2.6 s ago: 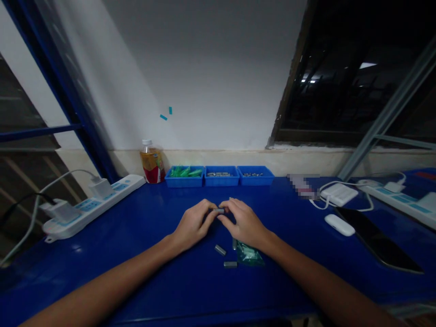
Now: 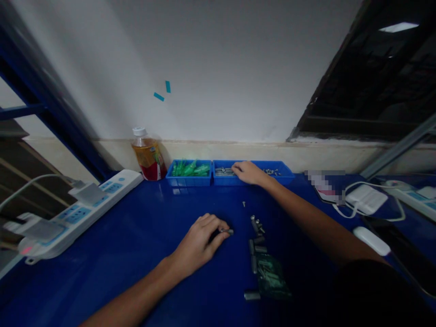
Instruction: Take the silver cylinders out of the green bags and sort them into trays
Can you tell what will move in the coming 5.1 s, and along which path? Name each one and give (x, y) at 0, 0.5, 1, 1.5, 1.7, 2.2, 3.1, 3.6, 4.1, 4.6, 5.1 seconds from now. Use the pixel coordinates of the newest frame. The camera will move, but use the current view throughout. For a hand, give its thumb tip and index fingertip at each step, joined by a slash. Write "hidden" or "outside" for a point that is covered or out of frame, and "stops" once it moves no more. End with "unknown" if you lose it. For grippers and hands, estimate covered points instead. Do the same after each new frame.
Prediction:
large silver cylinder: (227, 231) (223, 220) (222, 218) (250, 173) (241, 169) hidden hidden hidden hidden hidden hidden
large silver cylinder: (252, 295) (252, 295) (252, 295) (252, 295) (249, 288) (226, 238) (233, 231) (229, 230) (249, 179) (223, 168) hidden
large silver cylinder: (254, 263) (254, 263) (254, 263) (254, 263) (254, 263) (254, 263) hidden hidden hidden hidden (226, 239)
left hand: (227, 232)/(228, 232) (220, 219)/(221, 223) (221, 219)/(221, 220) (253, 304)/(258, 283) (248, 294)/(250, 285) (226, 239)/(231, 239) (231, 239)/(234, 233) (228, 232)/(226, 241) (258, 317)/(269, 282) (228, 252)/(240, 252) (222, 237)/(224, 240)
right hand: (232, 169)/(231, 172) (225, 225)/(222, 223) (224, 224)/(222, 219) (249, 172)/(248, 174) (239, 171)/(239, 174) (219, 169)/(219, 169) (237, 232)/(235, 237) (234, 239)/(230, 232) (250, 182)/(247, 181) (225, 170)/(221, 168) (223, 171)/(219, 172)

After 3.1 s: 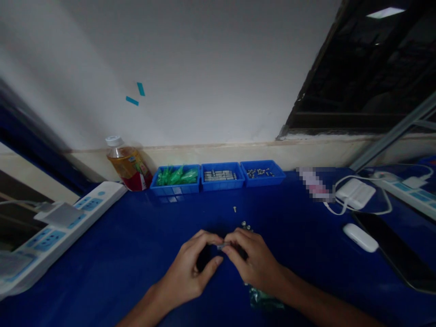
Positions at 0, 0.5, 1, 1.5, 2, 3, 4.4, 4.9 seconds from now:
large silver cylinder: (222, 244) (217, 244) (239, 185) (213, 172) hidden hidden hidden hidden
large silver cylinder: hidden hidden hidden hidden (217, 250) (213, 242) hidden hidden
green plastic bag: (264, 299) (264, 299) (264, 299) (264, 299) (264, 299) (264, 299) (254, 289) (235, 257)
left hand: (220, 255)/(222, 247) (216, 247)/(215, 256) outside/(259, 299) (217, 267)/(231, 266) (211, 251)/(214, 253) (211, 247)/(215, 241) (244, 318)/(252, 274) (216, 254)/(225, 241)
right hand: (225, 247)/(224, 252) (223, 253)/(218, 247) (240, 188)/(236, 187) (215, 174)/(210, 173) (213, 176)/(209, 177) (221, 241)/(217, 244) (212, 191)/(216, 193) (227, 263)/(226, 248)

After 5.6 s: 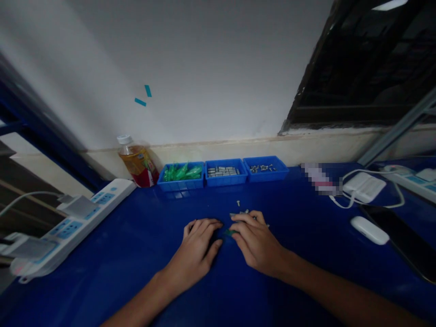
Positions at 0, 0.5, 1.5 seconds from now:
left hand: (219, 240)/(225, 229) (222, 242)/(225, 246) (222, 242)/(228, 235)
right hand: (234, 235)/(229, 234) (231, 244)/(221, 240) (234, 232)/(230, 234)

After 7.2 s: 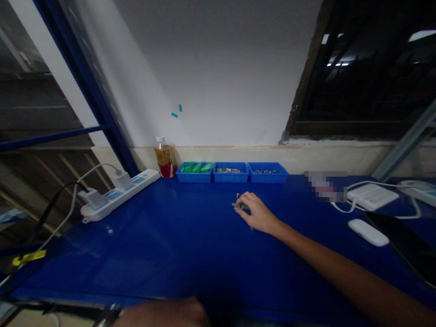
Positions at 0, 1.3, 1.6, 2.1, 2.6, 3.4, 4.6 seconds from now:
small silver cylinder: hidden hidden hidden hidden hidden (234, 204) (231, 191)
left hand: outside/(224, 318) (234, 199)/(232, 197) (232, 197)/(232, 198) (233, 199)/(235, 193) (232, 193)/(232, 195) (233, 203)/(235, 204) (230, 194)/(231, 191)
right hand: (238, 210)/(237, 208) (237, 197)/(235, 195) (235, 200)/(233, 199) (235, 194)/(235, 198) (235, 194)/(233, 190) (246, 178)/(247, 180) (230, 195)/(232, 194)

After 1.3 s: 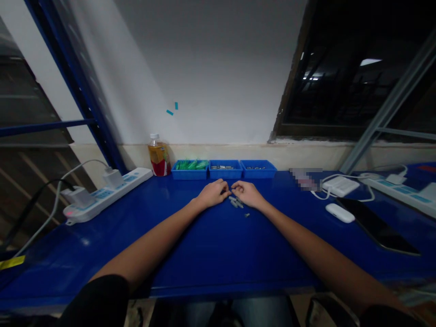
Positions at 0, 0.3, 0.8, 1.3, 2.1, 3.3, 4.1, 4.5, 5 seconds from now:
small silver cylinder: hidden hidden hidden hidden (231, 198) (227, 186) (230, 166) hidden hidden
small silver cylinder: (234, 204) (234, 204) (234, 204) (234, 204) (234, 204) (234, 204) (233, 206) (231, 193) (236, 193)
left hand: (230, 193)/(228, 192) (228, 191)/(228, 192) (229, 193)/(231, 188) (229, 187)/(228, 189) (229, 196)/(231, 198) (226, 189)/(227, 186) (231, 207)/(233, 204) (229, 189)/(228, 190) (230, 187)/(234, 190)
right hand: (233, 191)/(231, 189) (231, 194)/(229, 193) (231, 188)/(230, 193) (232, 188)/(229, 185) (241, 173)/(241, 175) (227, 190)/(228, 189) (232, 168)/(231, 169) (225, 168)/(227, 172) (235, 193)/(237, 196)

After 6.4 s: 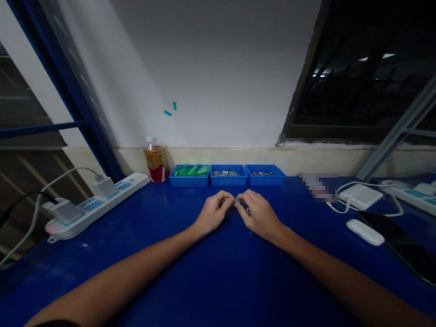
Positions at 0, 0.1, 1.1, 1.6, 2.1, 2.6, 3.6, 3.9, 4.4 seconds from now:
small silver cylinder: hidden hidden (228, 200) (235, 203) (228, 183) hidden hidden hidden hidden
small silver cylinder: (245, 222) (245, 222) (245, 222) (245, 222) (245, 222) (241, 218) (235, 202) (235, 197) hidden
left hand: (232, 200)/(233, 205) (236, 206)/(239, 201) (225, 195)/(225, 199) (235, 207)/(235, 201) (227, 196)/(228, 191) (237, 220)/(242, 217) (234, 205)/(234, 209) (231, 201)/(233, 209) (248, 244)/(253, 235)
right hand: (237, 208)/(236, 206) (239, 194)/(239, 193) (227, 204)/(226, 197) (237, 205)/(236, 208) (228, 183)/(228, 183) (227, 170)/(228, 174) (238, 207)/(237, 202) (237, 199)/(236, 195) (226, 162)/(230, 159)

